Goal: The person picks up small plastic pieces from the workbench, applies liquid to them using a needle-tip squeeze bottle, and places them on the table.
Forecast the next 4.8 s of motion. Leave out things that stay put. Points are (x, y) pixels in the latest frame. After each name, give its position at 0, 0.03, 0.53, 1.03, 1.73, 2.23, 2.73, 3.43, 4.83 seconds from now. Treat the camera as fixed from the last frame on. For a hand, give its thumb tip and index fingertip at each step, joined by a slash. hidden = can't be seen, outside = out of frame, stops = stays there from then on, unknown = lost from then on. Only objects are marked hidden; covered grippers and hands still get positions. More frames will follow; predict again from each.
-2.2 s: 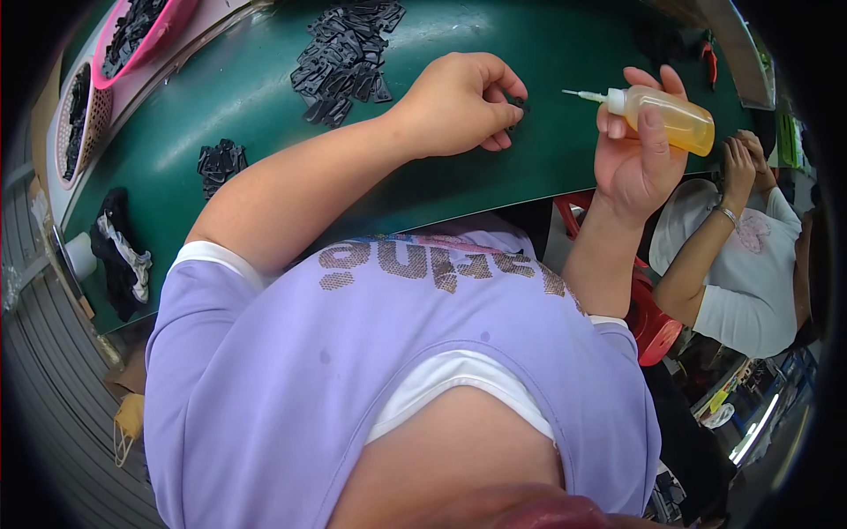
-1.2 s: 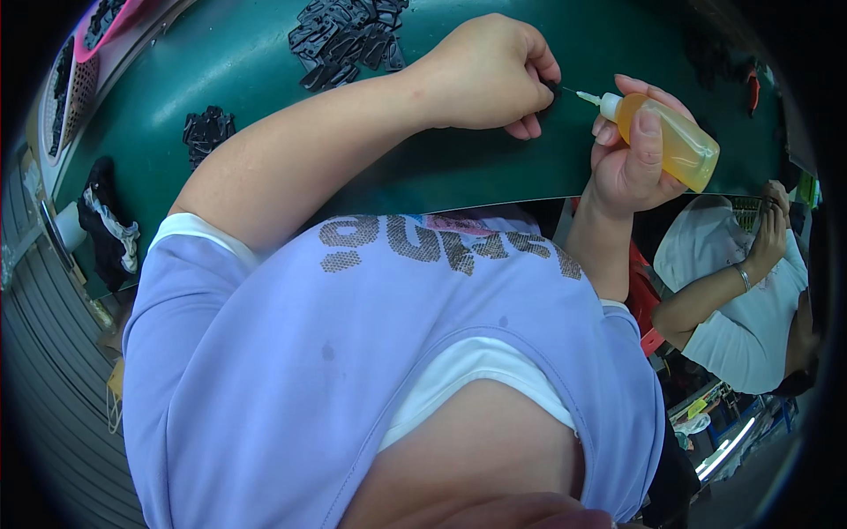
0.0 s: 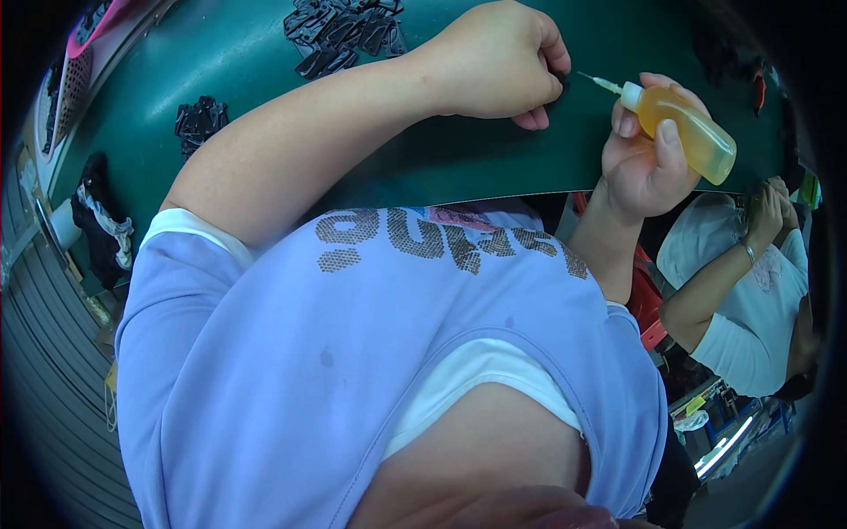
needle-tip squeeze bottle of amber liquid: (682, 130) (678, 128) (669, 126) (669, 125) (664, 120) (675, 120) (668, 133) (658, 128) (688, 151)
small black plastic piece: (557, 87) (552, 85) (560, 87) (561, 88) (556, 86) (556, 86) (561, 93) (558, 95) (579, 110)
left hand: (562, 81)/(566, 84) (560, 81)/(564, 82) (561, 83)/(563, 83) (562, 82)/(565, 83) (560, 79)/(562, 80) (559, 81)/(562, 83) (563, 81)/(564, 83) (560, 79)/(563, 84) (545, 60)/(552, 28)
right hand: (674, 119)/(673, 87) (669, 120)/(670, 87) (647, 108)/(655, 91) (649, 105)/(655, 90) (642, 99)/(649, 85) (656, 101)/(662, 88) (645, 116)/(648, 96) (635, 108)/(639, 91) (689, 144)/(684, 120)

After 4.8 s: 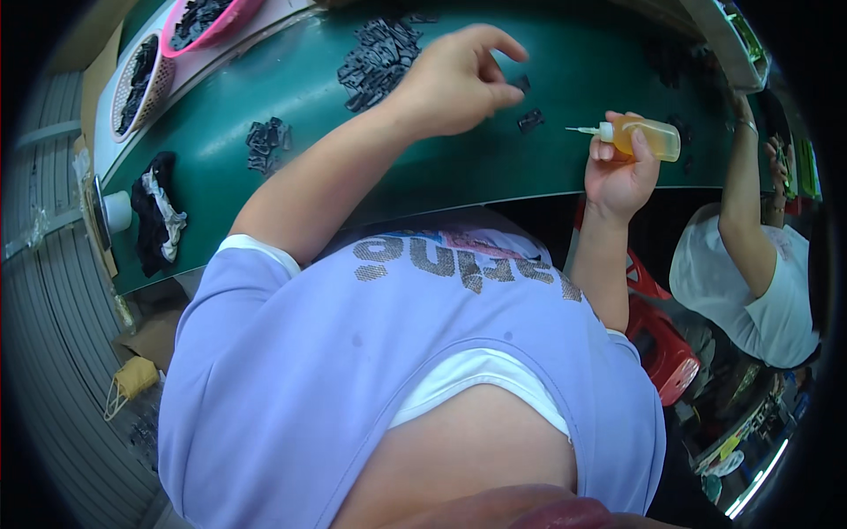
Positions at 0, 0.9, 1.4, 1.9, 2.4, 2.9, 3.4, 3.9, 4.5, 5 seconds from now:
needle-tip squeeze bottle of amber liquid: (643, 139) (615, 140) (613, 140) (618, 144) (605, 147) (633, 137) (635, 133) (635, 134) (611, 138) (607, 138)
small black plastic piece: (520, 85) (529, 132) (528, 134) (525, 136) (526, 136) (528, 125) (528, 116) stops
small black plastic piece: hidden hidden hidden hidden hidden hidden hidden (491, 43) (523, 140) (522, 142)
left hand: (511, 92)/(515, 69) (528, 134)/(530, 126) (530, 133)/(534, 132) (527, 129)/(532, 129) (529, 130)/(533, 130) (529, 124)/(532, 119) (431, 18)/(416, 4) (486, 51)/(480, 42) (522, 139)/(522, 132) (520, 140)/(522, 139)
right hand: (641, 132)/(633, 115) (595, 131)/(598, 123) (595, 130)/(595, 120) (604, 137)/(601, 124) (586, 140)/(586, 126) (622, 133)/(608, 119) (636, 134)/(616, 115) (633, 130)/(619, 113) (596, 129)/(593, 119) (589, 128)/(588, 119)

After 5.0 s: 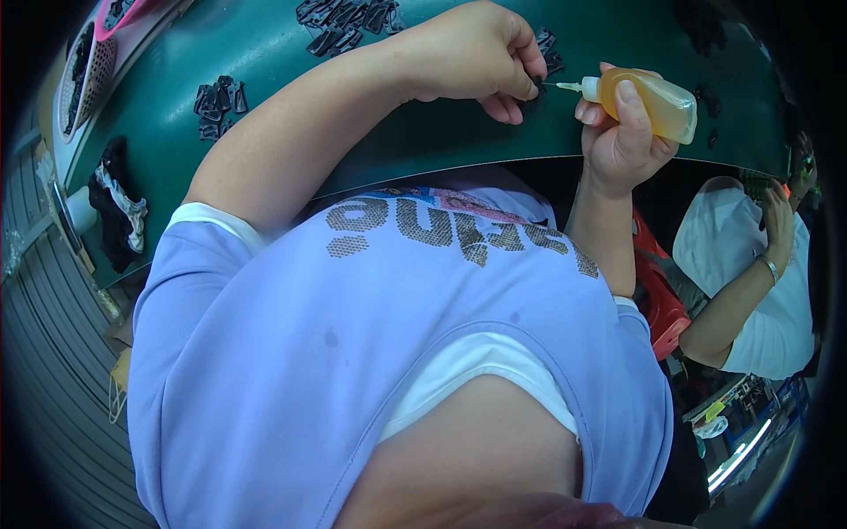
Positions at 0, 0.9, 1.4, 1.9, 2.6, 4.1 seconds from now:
needle-tip squeeze bottle of amber liquid: (646, 103) (633, 106) (627, 108) (671, 100) (664, 96) (639, 105)
small black plastic piece: (536, 90) (533, 92) (532, 94) (545, 62) (526, 68) hidden
left hand: (534, 88)/(536, 86) (535, 80)/(536, 83) (536, 83)/(537, 84) (549, 70)/(551, 57) outside unknown
right hand: (625, 87)/(625, 76) (612, 99)/(609, 80) (603, 99)/(604, 80) (675, 104)/(653, 80) (659, 93)/(645, 71) (617, 88)/(617, 80)

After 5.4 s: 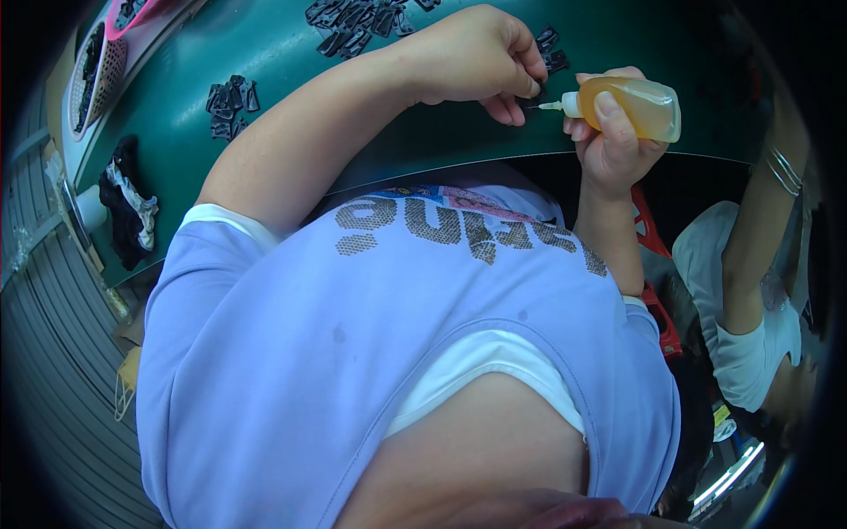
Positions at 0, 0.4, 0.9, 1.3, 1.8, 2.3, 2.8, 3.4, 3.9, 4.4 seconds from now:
needle-tip squeeze bottle of amber liquid: (629, 107) (670, 102) (664, 102) (661, 98) (661, 103) (642, 104) (653, 104) (629, 112) (621, 111) (668, 103)
small black plastic piece: (531, 99) (542, 77) (513, 68) (513, 68) hidden hidden hidden hidden hidden hidden
small black plastic piece: hidden hidden hidden hidden (538, 90) (534, 97) (536, 96) (534, 101) (533, 102) (545, 57)
left hand: (536, 85)/(537, 87) (541, 74)/(543, 64) outside outside (541, 97)/(545, 88) (533, 100)/(533, 90) (535, 100)/(532, 90) (534, 98)/(534, 90) (536, 96)/(538, 93) (547, 72)/(550, 44)
right hand: (600, 96)/(601, 79) (667, 96)/(641, 73) (660, 99)/(642, 73) (653, 93)/(639, 69) (650, 93)/(646, 80) (624, 91)/(620, 81) (634, 87)/(629, 79) (604, 103)/(604, 90) (595, 102)/(597, 91) (668, 103)/(639, 77)

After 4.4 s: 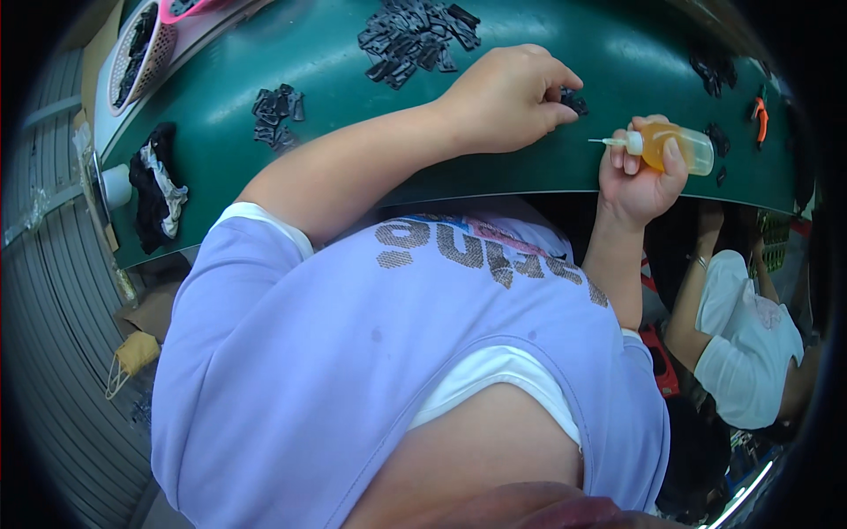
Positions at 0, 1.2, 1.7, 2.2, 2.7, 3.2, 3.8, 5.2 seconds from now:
needle-tip squeeze bottle of amber liquid: (675, 148) (673, 146) (674, 149) (675, 149) (677, 149) (662, 157) (655, 157) hidden
left hand: (570, 116)/(574, 90) (581, 120)/(564, 121) (565, 128)/(567, 128) (568, 118)/(569, 123) (575, 121)/(575, 123) (560, 152)/(560, 134) (560, 155)/(558, 135) (564, 148)/(559, 134)
right hand: (675, 148)/(651, 123) (669, 142)/(654, 120) (671, 148)/(657, 123) (673, 148)/(657, 124) (679, 151)/(655, 121) (653, 147)/(643, 131) (639, 144)/(635, 133) unknown

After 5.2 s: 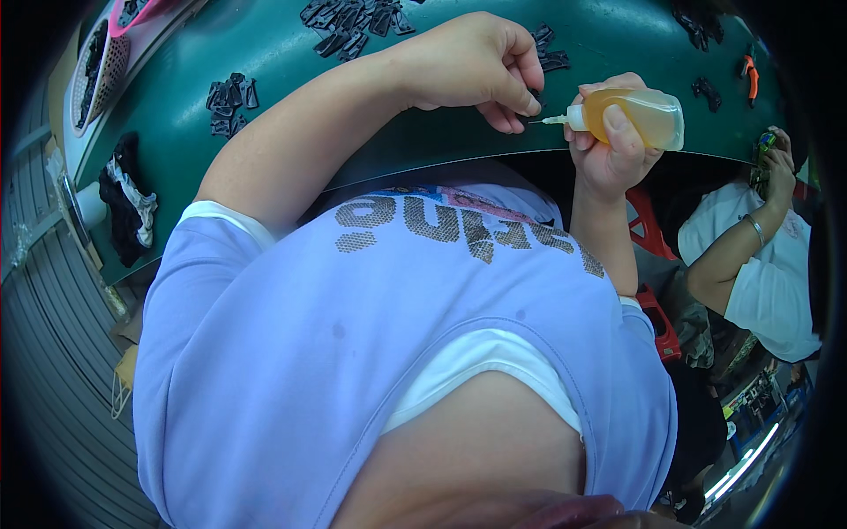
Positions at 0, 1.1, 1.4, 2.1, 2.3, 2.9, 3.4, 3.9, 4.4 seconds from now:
needle-tip squeeze bottle of amber liquid: hidden (652, 89) (645, 93) (650, 90) (661, 91) (625, 73) (638, 73) (651, 74) (630, 73)
small black plastic piece: hidden hidden hidden (507, 54) (502, 64) (508, 73) (506, 74) (513, 71) (491, 64)
left hand: (540, 103)/(533, 89) outside outside (501, 54)/(508, 44) (503, 61)/(515, 52) (509, 72)/(510, 63) (509, 76)/(508, 66) (509, 71)/(513, 63) (487, 64)/(489, 55)

